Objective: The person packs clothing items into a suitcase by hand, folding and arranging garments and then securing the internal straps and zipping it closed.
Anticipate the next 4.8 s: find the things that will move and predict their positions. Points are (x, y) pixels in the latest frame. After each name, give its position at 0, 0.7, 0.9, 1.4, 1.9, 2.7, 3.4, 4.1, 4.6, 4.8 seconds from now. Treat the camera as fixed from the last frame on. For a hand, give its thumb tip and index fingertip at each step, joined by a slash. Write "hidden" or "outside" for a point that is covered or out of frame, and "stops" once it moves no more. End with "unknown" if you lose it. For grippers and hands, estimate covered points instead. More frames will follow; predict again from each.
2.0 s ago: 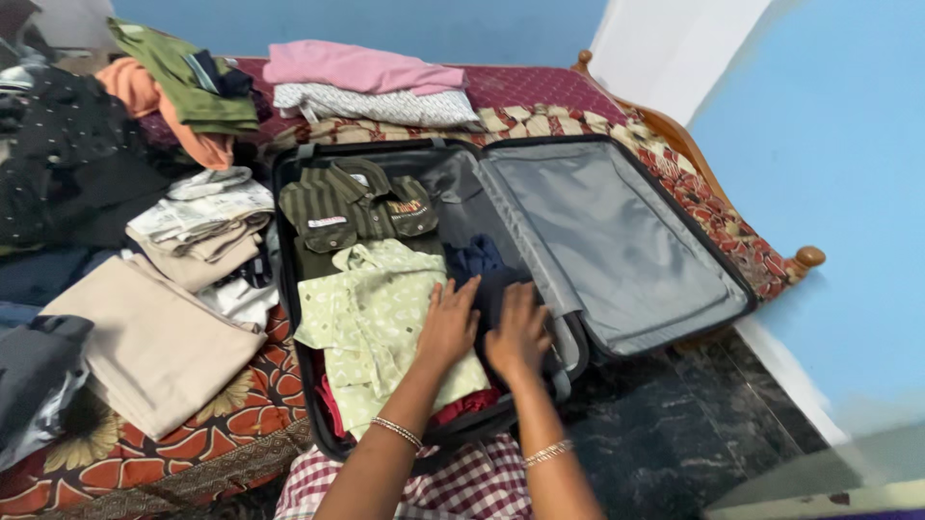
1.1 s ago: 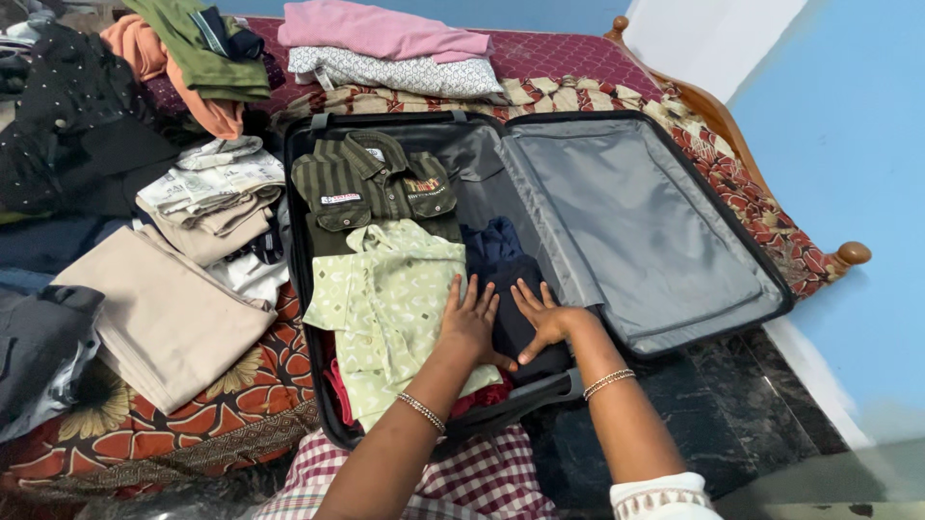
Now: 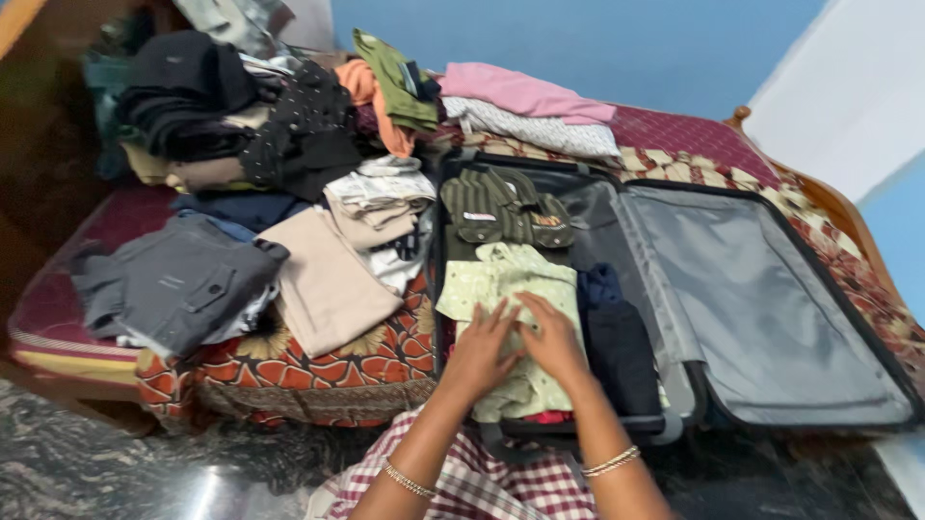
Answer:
black polka-dot shirt: (303, 130) (303, 130) (303, 130) (303, 130) (296, 120) (311, 106) (402, 259) (500, 305) stops
left hand: (520, 357)/(516, 306) (393, 295)/(369, 253) (396, 291)/(375, 249) (359, 283)/(329, 255) (362, 285)/(331, 259) (364, 284)/(335, 256) (366, 304)/(340, 283) (511, 348)/(497, 288) (553, 356)/(547, 321) (544, 389)/(538, 313)
right hand: (522, 327)/(519, 295) (407, 278)/(397, 260) (405, 277)/(393, 259) (363, 227)/(350, 211) (294, 170)/(285, 153) (308, 137)/(299, 107) (463, 230)/(441, 223) (573, 282)/(551, 283) (588, 285)/(547, 282) (593, 285)/(553, 280)

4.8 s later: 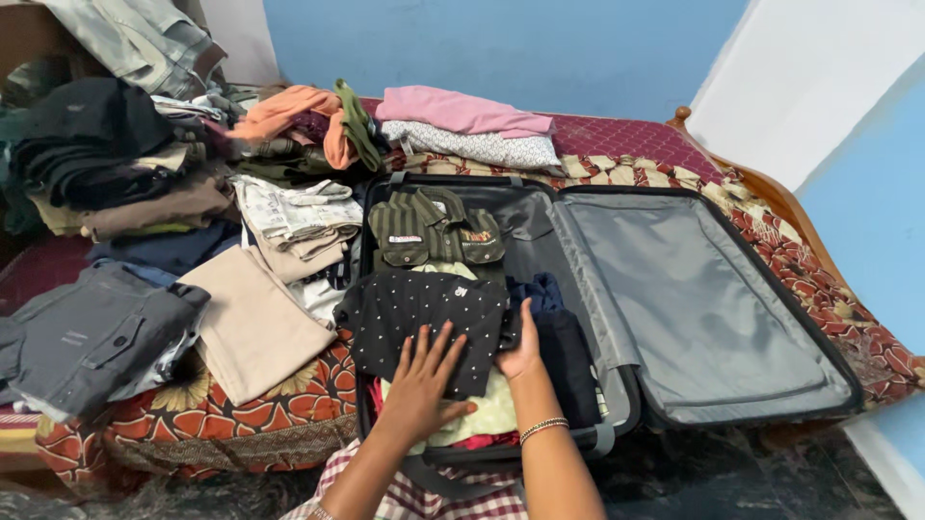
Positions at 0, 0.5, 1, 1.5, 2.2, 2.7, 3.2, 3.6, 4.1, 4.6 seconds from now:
black polka-dot shirt: (431, 325) (432, 319) (434, 321) (433, 320) (441, 327) (426, 320) (422, 310) (455, 243) (532, 294) (528, 275)
left hand: (476, 412)/(461, 334) (437, 385)/(453, 312) (464, 389)/(449, 314) (448, 384)/(441, 314) (421, 320)/(444, 258) (407, 346)/(411, 307) (424, 337)/(413, 290) (449, 258)/(420, 231) (510, 272)/(508, 265) (503, 284)/(500, 272)
right hand: (528, 296)/(489, 296) (534, 300)/(493, 296) (543, 301)/(501, 293) (543, 300)/(501, 292) (477, 325)/(477, 313) (501, 307)/(484, 287) (512, 302)/(487, 292) (524, 298)/(496, 273) (547, 304)/(554, 297) (519, 276)/(539, 254)

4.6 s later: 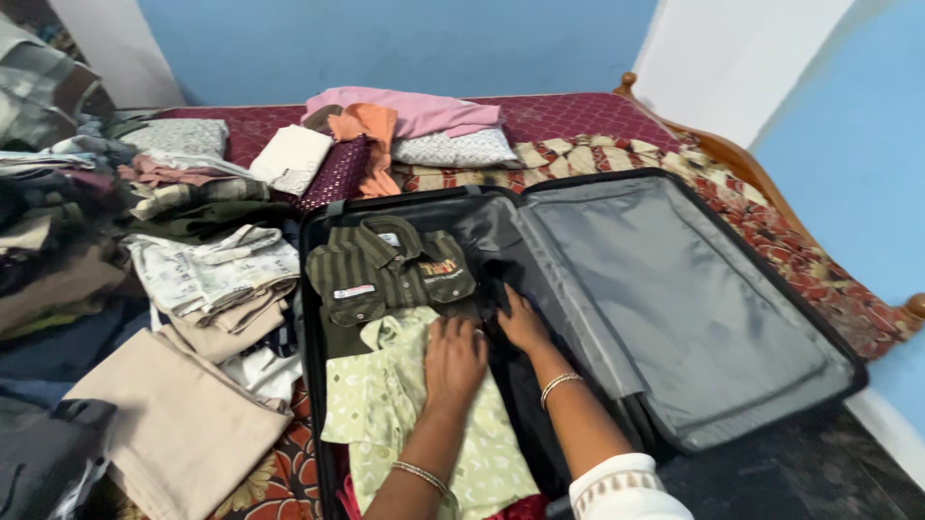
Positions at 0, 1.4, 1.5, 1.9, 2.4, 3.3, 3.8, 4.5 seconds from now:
left hand: (481, 335)/(474, 321) (491, 364)/(469, 323) (488, 372)/(465, 330) (348, 388)/(318, 341) (211, 414)/(168, 373) (141, 396)/(120, 370) (38, 433)/(8, 421) (23, 437)/outside
right hand: (495, 308)/(514, 278) (500, 352)/(501, 328) (496, 346)/(495, 322) (351, 372)/(339, 347) (220, 398)/(200, 370) (193, 414)/(174, 384) outside outside

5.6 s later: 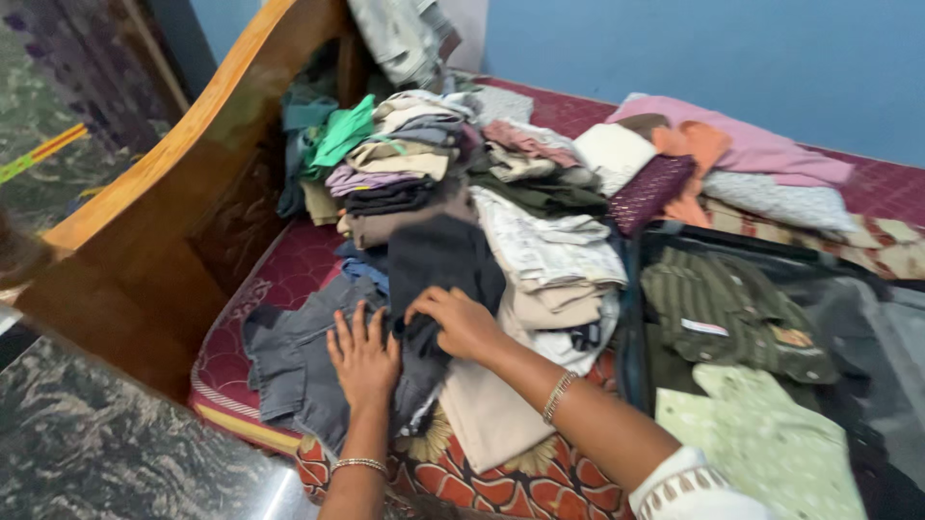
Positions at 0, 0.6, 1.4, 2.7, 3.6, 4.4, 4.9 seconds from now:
plain black folded garment: (441, 272) (595, 399) (701, 461) (699, 476) outside outside outside
left hand: (393, 334)/(378, 308) (446, 443)/(386, 405) (638, 394)/(599, 381) (851, 488)/(830, 431) outside outside outside
right hand: (448, 328)/(413, 318) (648, 369)/(637, 344) (807, 451)/(763, 436) (805, 469)/(751, 442) (820, 493)/(788, 452) (828, 501)/(795, 452) outside/(839, 486)

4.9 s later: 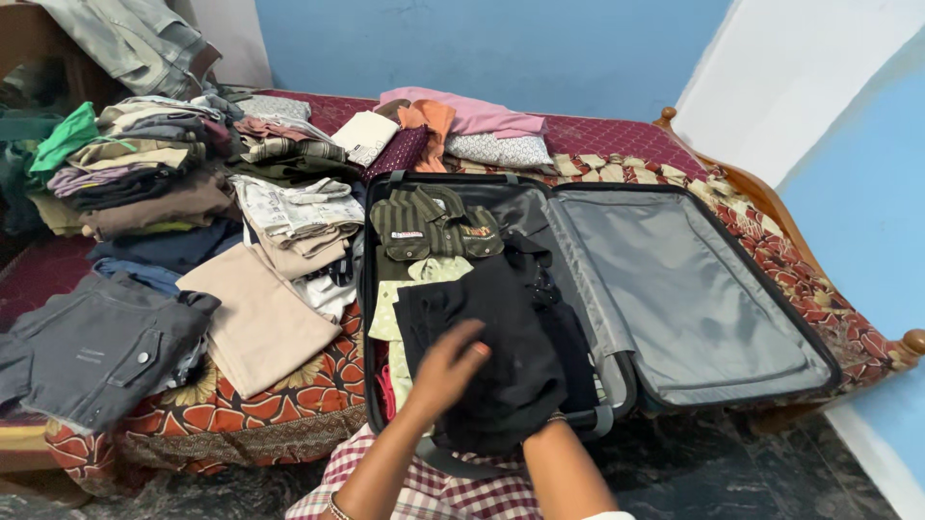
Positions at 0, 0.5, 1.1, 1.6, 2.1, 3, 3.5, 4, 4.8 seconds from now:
plain black folded garment: (484, 354) (450, 375) (489, 323) (565, 216) (541, 293) (525, 283) (533, 295) (532, 302) (535, 294)
left hand: (485, 349)/(476, 321) (427, 348)/(394, 330) (477, 271)/(458, 260) (519, 248)/(511, 223) (519, 268)/(510, 247) (516, 301)/(520, 289) (530, 302)/(515, 276) (526, 309)/(515, 273) (490, 367)/(489, 334)
right hand: (481, 340)/(485, 300) (441, 339)/(447, 302) (497, 328)/(501, 290) (561, 238)/(583, 190) (517, 278)/(508, 265) (525, 257)/(535, 255) (516, 269)/(516, 250) (518, 273)/(524, 255) (540, 319)/(544, 300)

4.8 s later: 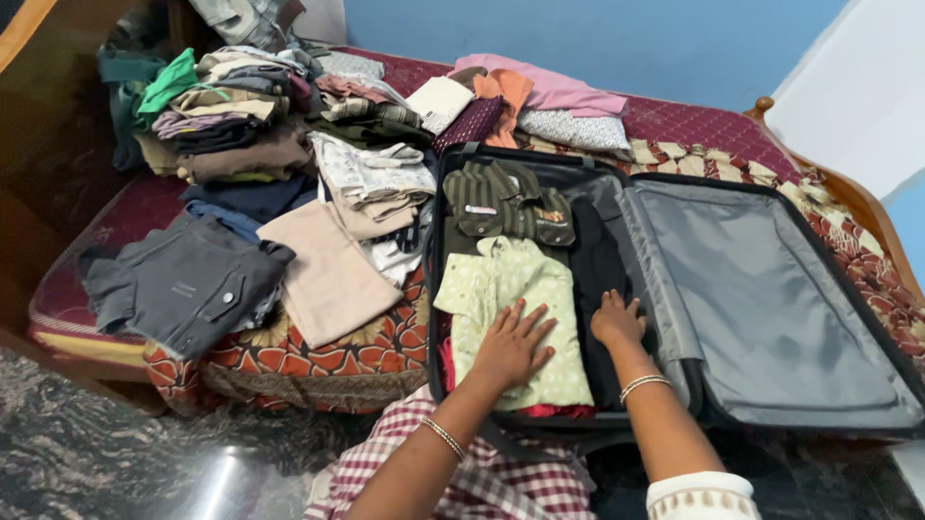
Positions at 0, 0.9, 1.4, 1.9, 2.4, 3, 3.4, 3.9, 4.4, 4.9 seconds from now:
white garment with black print: (263, 311) (263, 311) (263, 311) (235, 287) (230, 286) (250, 293) (339, 286) (366, 273) (410, 264) (482, 266)
grey button-pocket shirt: (185, 282) (185, 282) (185, 282) (157, 285) (150, 295) (127, 274) (179, 288) stops
left hand: (550, 351)/(553, 318) (342, 335)/(319, 294) (232, 313)/(207, 278) (186, 299)/(155, 302) (161, 313)/(162, 311) (159, 299)/(120, 307) (283, 330)/(243, 291) (333, 314)/(323, 279) (379, 269)/(379, 256) (469, 299)/(445, 257)
right hand: (600, 308)/(606, 289) (343, 324)/(332, 296) (293, 328)/(286, 308) (245, 296)/(255, 289) (206, 289)/(266, 290) (268, 303)/(277, 295) (363, 293)/(366, 287) (381, 259)/(381, 264) (473, 256)/(447, 251) (487, 287)/(502, 266)

